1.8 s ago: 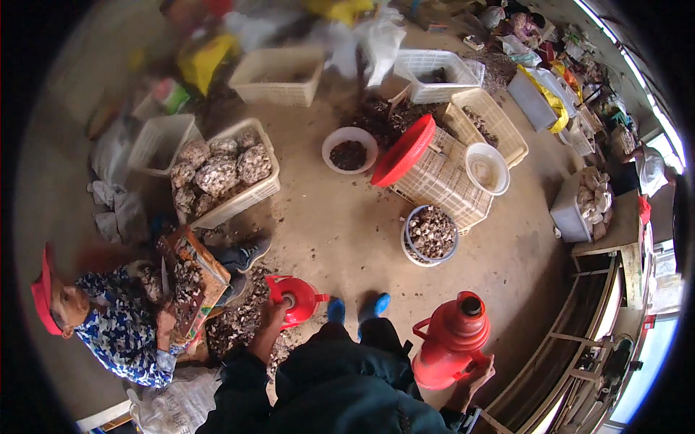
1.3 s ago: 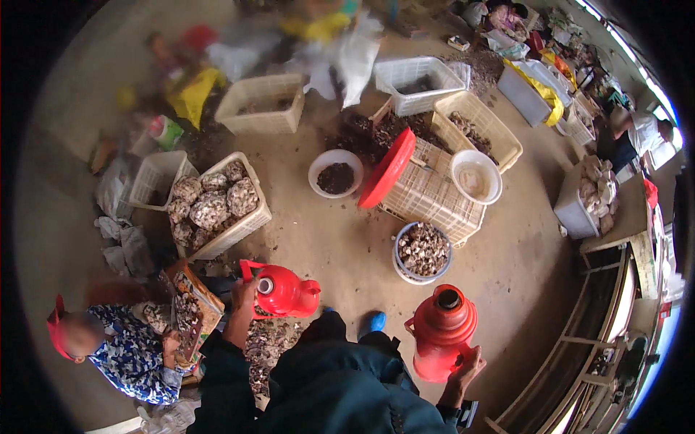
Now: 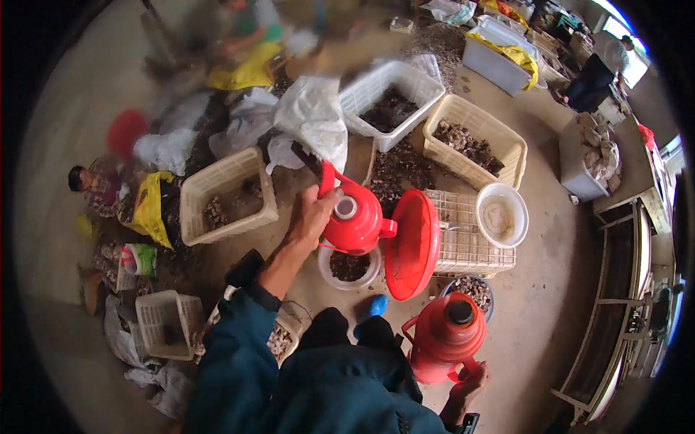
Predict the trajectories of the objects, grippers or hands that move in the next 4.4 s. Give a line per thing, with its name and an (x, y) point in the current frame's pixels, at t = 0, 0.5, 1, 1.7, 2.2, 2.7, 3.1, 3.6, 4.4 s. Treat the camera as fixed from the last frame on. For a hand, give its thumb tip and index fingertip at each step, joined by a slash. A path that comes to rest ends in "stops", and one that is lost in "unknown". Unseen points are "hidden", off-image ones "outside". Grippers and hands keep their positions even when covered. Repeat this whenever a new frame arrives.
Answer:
red thermos with white stopper: (353, 219) (358, 138) (347, 115) (332, 115) (341, 109) (341, 117) (341, 117) (349, 113) (344, 112)
orange-red thermos with cork stopper: (447, 336) (430, 302) (383, 228) (377, 179) (364, 157) (344, 154) stops
left hand: (339, 192)/(334, 199) (342, 97)/(337, 102) (338, 83)/(337, 89) (322, 86)/(320, 92) (317, 84)/(313, 86) (293, 84)/(293, 89) (290, 83)/(291, 88) (297, 83)/(299, 87) (293, 95)/(294, 98)
right hand: (489, 362)/(470, 370) (463, 348)/(440, 351) (411, 272)/(398, 273) (393, 205)/(407, 209) (372, 178)/(382, 170) (362, 167)/(357, 173) (364, 172)/(358, 177) (359, 169)/(354, 174) (373, 165)/(365, 167)

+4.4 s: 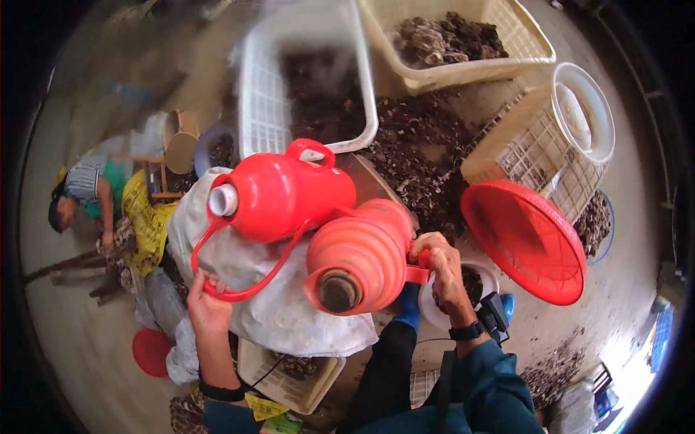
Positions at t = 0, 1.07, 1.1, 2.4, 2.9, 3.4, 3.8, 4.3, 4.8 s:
red thermos with white stopper: (280, 196) (295, 198) stops
left hand: (196, 271)/(203, 274) (317, 411)/(313, 397) (343, 423)/(342, 411) (625, 378)/(625, 374) unknown
right hand: (435, 251)/(417, 255) (553, 374)/(537, 365) (559, 377)/(544, 370) (654, 344)/(650, 342) unknown

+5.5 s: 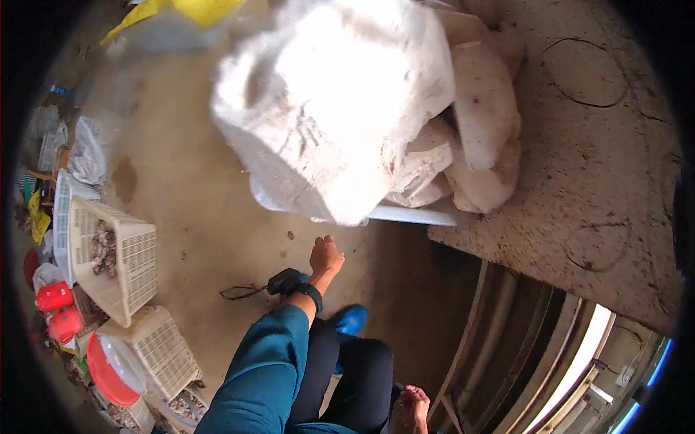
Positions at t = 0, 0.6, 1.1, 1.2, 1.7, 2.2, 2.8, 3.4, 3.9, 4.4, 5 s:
small white chunk: hidden hidden (368, 281) (369, 293) (423, 98) (421, 15) hidden hidden hidden hidden hidden
left hand: (341, 254)/(330, 241) (349, 223)/(347, 218) (365, 288)/(359, 291) (365, 304)/(357, 302) (417, 134)/(396, 137) (428, 25)/(397, 31) unknown
right hand: (412, 389)/(407, 389) (409, 367)/(401, 363) (420, 383)/(415, 381) (427, 386)/(421, 383) (458, 378)/(450, 375) (444, 401)/(439, 396) (545, 386)/(537, 380) (537, 382)/(536, 376) (538, 380)/(537, 373) (533, 386)/(533, 378) outside

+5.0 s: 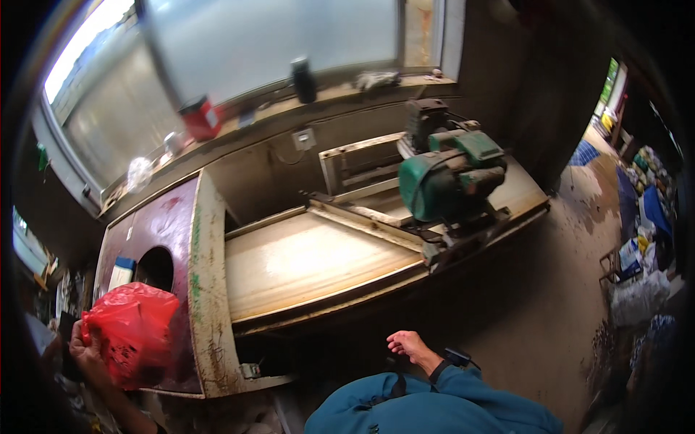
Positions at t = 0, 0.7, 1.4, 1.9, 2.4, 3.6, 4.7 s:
red plastic bag: (132, 333) (445, 181) (581, 171) (566, 148) (527, 91) (424, 66) (436, 73)
left hand: (91, 325)/(90, 321) (388, 137)/(366, 124) (574, 147)/(571, 142) (562, 131)/(559, 126) (514, 76)/(510, 76) (404, 61)/(401, 61) (417, 51)/(402, 42)
right hand: (396, 338)/(389, 340) (493, 341)/(489, 339) (542, 294)/(539, 293) (560, 262)/(558, 262) (555, 229)/(553, 231) (548, 219)/(550, 220) (551, 231)/(548, 231)

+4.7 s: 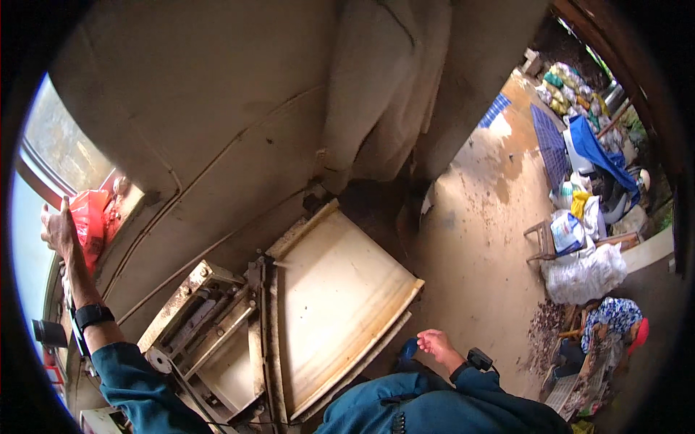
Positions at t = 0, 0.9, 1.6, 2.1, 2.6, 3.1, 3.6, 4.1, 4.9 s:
metal dustpan: (427, 201) (427, 201) (427, 201) (427, 201) (426, 203) (450, 213) (493, 231) (515, 258) (556, 275)
broom with long wooden handle: hidden hidden (383, 173) (383, 173) (383, 164) (386, 180) (404, 202) (473, 170) (522, 167)
left hand: (63, 194)/(44, 204) (457, 226)/(445, 218) (445, 207)/(445, 213) (404, 170)/(389, 168) (411, 151)/(405, 152) (417, 169)/(409, 164) (439, 185)/(435, 184) (513, 176)/(511, 174) (547, 175)/(547, 174)
right hand: (425, 336)/(420, 337) (503, 326)/(499, 323) (520, 265)/(516, 266) (482, 224)/(480, 227) (423, 205)/(422, 205) (455, 215)/(456, 215) (502, 230)/(502, 232) (527, 255)/(526, 257) (578, 267)/(577, 268)

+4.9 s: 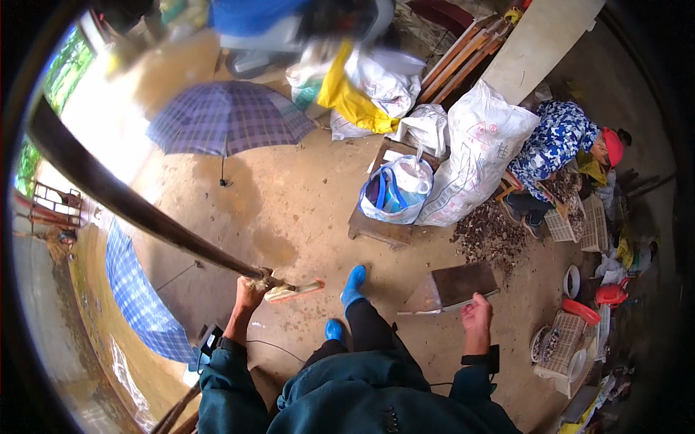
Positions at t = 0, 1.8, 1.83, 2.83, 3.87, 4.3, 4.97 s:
metal dustpan: (451, 289) (418, 121) (418, 121) (418, 121) hidden hidden hidden
broom with long wooden handle: (244, 270) (303, 130) (306, 131) (384, 196) (401, 431) outside (279, 433)
left hand: (274, 283)/(269, 276) (331, 125)/(333, 119) (330, 125)/(332, 118) (365, 230)/(372, 228) outside outside outside
right hand: (476, 292)/(476, 295) (438, 111)/(436, 109) (431, 117)/(430, 115) (378, 328)/(383, 319) outside outside outside

